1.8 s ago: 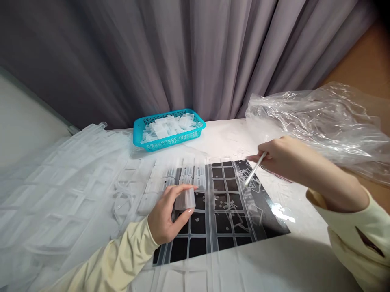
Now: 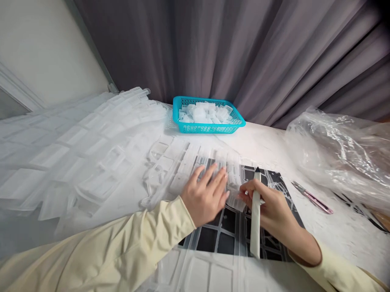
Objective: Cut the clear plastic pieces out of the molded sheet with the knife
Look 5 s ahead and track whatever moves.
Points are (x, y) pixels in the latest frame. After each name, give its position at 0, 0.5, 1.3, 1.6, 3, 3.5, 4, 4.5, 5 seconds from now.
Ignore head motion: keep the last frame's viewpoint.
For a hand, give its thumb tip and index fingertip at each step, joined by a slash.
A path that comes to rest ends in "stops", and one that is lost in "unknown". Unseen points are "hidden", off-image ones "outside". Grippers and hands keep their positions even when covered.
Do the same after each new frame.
white craft knife: (256, 213) (297, 164) (246, 171) (246, 174) (243, 171) (242, 172) (259, 213) (258, 223) (243, 209)
small clear plastic piece: (236, 200) (232, 195) hidden hidden hidden hidden (231, 199) (234, 194) (228, 189)
left hand: (227, 196)/(230, 181) (259, 265)/(249, 212) (263, 271)/(253, 219) (263, 272)/(253, 220) unknown
right hand: (240, 195)/(249, 200) (258, 161)/(251, 174) (228, 182)/(241, 192) (228, 183)/(241, 193) (228, 180)/(241, 188) (228, 181)/(240, 187) (240, 209)/(248, 207) (244, 206)/(235, 200) (236, 201)/(234, 206)

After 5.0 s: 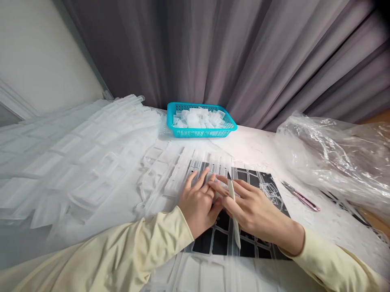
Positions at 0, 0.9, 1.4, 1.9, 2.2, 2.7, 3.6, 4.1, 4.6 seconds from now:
white craft knife: (234, 211) (225, 180) (224, 185) (232, 192) (237, 194) (242, 196) (271, 189) (273, 189) (271, 204)
clear molded plastic sheet: (211, 209) (231, 209) (232, 210) (226, 212) (225, 212) (225, 213) (234, 217) (234, 217) (237, 219)
small clear plastic piece: (219, 192) (221, 177) (218, 178) (222, 186) (223, 191) (226, 190) (239, 188) (240, 188) (238, 197)
left hand: (221, 199)/(221, 183) (215, 183)/(215, 185) (215, 183)/(219, 187) (214, 185)/(214, 191) (214, 187)/(211, 195) (214, 187)/(213, 198) (214, 191)/(225, 191) (215, 192)/(226, 193) (237, 198)/(241, 205)
right hand: (227, 203)/(225, 208) (219, 171)/(221, 173) (217, 174)/(217, 176) (222, 183)/(217, 185) (224, 188)/(215, 185) (225, 186)/(236, 192) (239, 179)/(258, 183) (240, 179)/(258, 183) (243, 189)/(250, 201)

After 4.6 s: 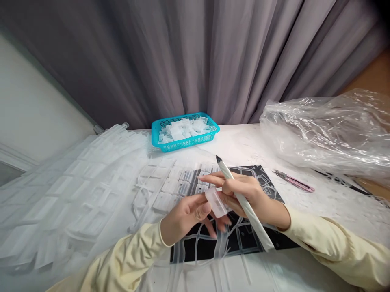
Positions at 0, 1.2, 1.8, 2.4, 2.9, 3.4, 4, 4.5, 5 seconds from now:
white craft knife: (244, 204) (265, 241) (316, 253) (353, 272) (222, 157) (163, 159) hidden hidden (293, 202)
clear molded plastic sheet: (216, 225) (217, 223) (233, 228) (240, 237) (219, 228) (199, 227) (229, 132) hidden (211, 207)
left hand: (211, 205)/(223, 209) (182, 135)/(175, 130) outside/(243, 244) (220, 250)/(211, 208) (158, 273)/(160, 234) (137, 257)/(149, 222) (104, 109)/(112, 52) unknown
right hand: (218, 194)/(227, 205) (255, 225)/(239, 217) (302, 255)/(277, 217) (330, 278)/(302, 254) (218, 161)/(216, 163) (163, 157)/(164, 151) unknown

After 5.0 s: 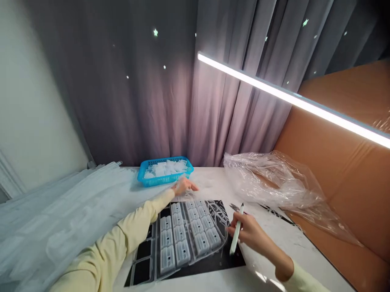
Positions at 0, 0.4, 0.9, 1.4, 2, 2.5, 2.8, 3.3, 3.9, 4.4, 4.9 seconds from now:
white craft knife: (237, 230) (235, 216) (246, 220) (248, 224) (250, 229) (251, 228) (250, 228) (250, 228) (253, 227) (251, 222) (245, 226)
clear molded plastic sheet: (177, 235) (181, 232) (189, 220) (189, 219) (193, 215) (197, 211) (198, 210) stops
right hand: (228, 230)/(234, 231) (226, 217)/(233, 215) (233, 215)/(238, 228) (230, 222)/(242, 230) (236, 232)/(248, 231) (237, 232)/(249, 230) (237, 231)/(247, 231) (237, 230)/(247, 230) (235, 222)/(248, 230) (232, 217)/(244, 229) (229, 219)/(239, 229)

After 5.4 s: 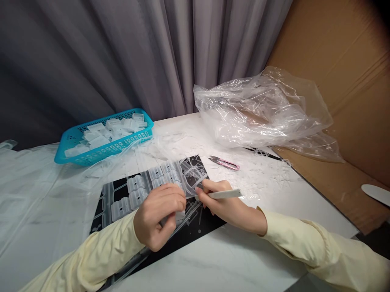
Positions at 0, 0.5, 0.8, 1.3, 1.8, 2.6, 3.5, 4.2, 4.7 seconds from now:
white craft knife: (219, 194) (218, 190) (236, 204) (210, 222) (209, 232) (209, 224) (215, 220) (203, 232) (204, 233)
clear molded plastic sheet: (144, 200) (143, 200) (138, 211) (138, 225) (137, 225) (138, 216) (144, 215) (144, 215) (137, 217)
small clear plastic piece: (188, 210) (188, 210) (188, 210) (186, 215) (186, 219) (187, 214) (187, 203) (183, 205) (182, 207)
left hand: (176, 215)/(187, 217) (178, 211)/(191, 208) (171, 204)/(192, 181) (172, 206)/(194, 190) (173, 209)/(194, 201) (179, 265)/(187, 247) (179, 258)/(192, 231) (176, 260)/(188, 244) (173, 239)/(182, 228)
right hand: (200, 192)/(213, 200) (198, 189)/(210, 200) (205, 190)/(205, 203) (189, 222)/(196, 212) (194, 223)/(195, 221) (193, 226)/(195, 216) (196, 208)/(200, 211) (189, 223)/(194, 227) (190, 222)/(194, 228)

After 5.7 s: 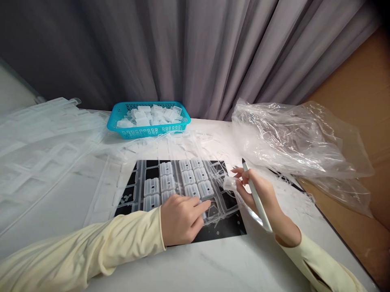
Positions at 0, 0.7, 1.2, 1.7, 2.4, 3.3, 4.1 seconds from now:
white craft knife: (257, 197) (186, 100) (241, 188) (236, 198) (241, 212) (239, 209) (244, 214)
clear molded plastic sheet: (171, 193) (163, 196) (165, 194) (173, 188) stops
left hand: (198, 212)/(207, 208) (199, 224)/(197, 220) (196, 224)/(198, 206) (199, 218)/(203, 215) (202, 211)/(200, 220) (203, 211)/(202, 218) (204, 208)/(209, 211)
right hand: (239, 183)/(246, 187) (175, 99)/(183, 100) (223, 177)/(220, 199) (212, 200)/(226, 207) (216, 209)/(233, 218) (212, 204)/(230, 218) (215, 203)/(233, 224)

